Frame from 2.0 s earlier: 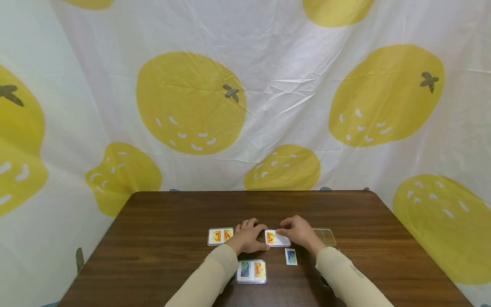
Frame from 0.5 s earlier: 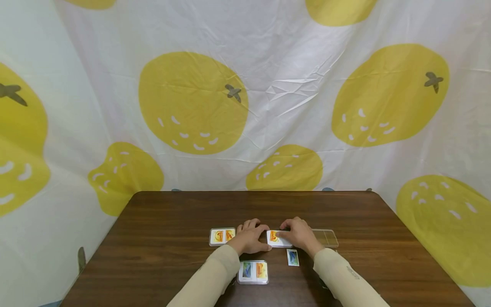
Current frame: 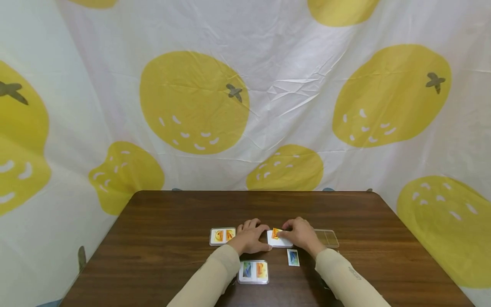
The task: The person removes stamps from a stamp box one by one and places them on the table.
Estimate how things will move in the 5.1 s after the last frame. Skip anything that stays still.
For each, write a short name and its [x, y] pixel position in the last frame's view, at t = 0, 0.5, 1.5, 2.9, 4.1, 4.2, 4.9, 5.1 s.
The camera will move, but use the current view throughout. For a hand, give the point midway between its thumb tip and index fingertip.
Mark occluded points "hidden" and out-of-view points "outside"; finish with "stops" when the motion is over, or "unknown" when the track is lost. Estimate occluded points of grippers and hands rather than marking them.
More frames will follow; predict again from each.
orange and yellow stamp: [277, 234] [278, 232] [279, 229] [283, 243] [281, 255] stops

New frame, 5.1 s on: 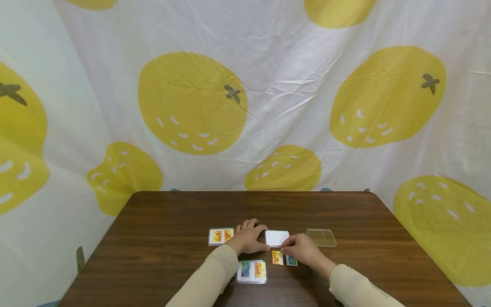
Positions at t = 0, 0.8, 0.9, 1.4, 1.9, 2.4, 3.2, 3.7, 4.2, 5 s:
clear plastic stamp box lid: [321, 238] [321, 238] [321, 238] [321, 238] [321, 238] [321, 238] [321, 239] [321, 238] [316, 236] [304, 234]
right hand: [282, 245] [287, 238] [288, 237] [293, 234] [308, 226] [321, 228] [323, 234] [321, 234] [317, 233] [305, 229]

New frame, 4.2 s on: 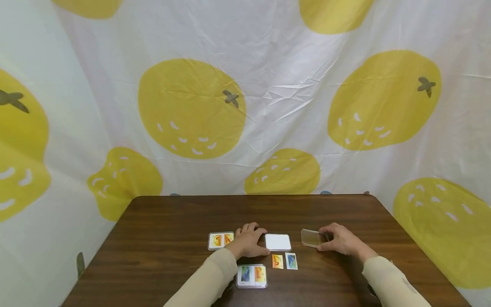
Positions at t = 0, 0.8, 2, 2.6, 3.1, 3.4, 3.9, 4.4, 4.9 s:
clear plastic stamp box lid: [315, 239] [302, 236] [281, 236] [279, 237] [278, 240] stops
right hand: [317, 236] [304, 232] [285, 231] [284, 233] stops

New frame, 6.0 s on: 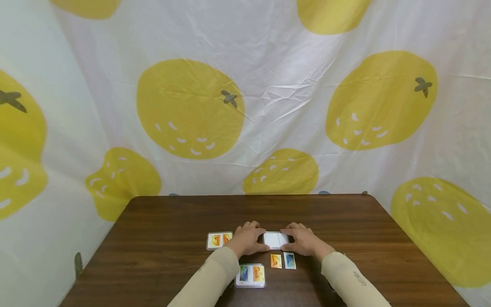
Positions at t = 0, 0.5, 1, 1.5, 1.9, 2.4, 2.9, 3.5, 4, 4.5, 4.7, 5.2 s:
left hand: [269, 235] [270, 235] [270, 235] [268, 232] [264, 230] [260, 229] [253, 231] [243, 243] [240, 259] [241, 268] stops
right hand: [282, 234] [282, 234] [282, 234] [282, 233] [282, 231] [281, 230] [276, 233] [268, 240] [261, 252] [257, 264] stops

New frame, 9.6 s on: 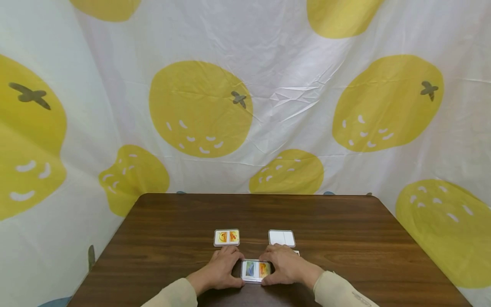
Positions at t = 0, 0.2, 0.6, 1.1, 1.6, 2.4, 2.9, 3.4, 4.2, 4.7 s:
clear plastic stamp box lid: [256, 270] [257, 269] [262, 267] [281, 267] [303, 267] [331, 266] stops
right hand: [262, 265] [264, 264] [268, 260] [285, 259] [306, 261] [333, 261] [334, 261] [332, 257] [302, 242] [286, 240]

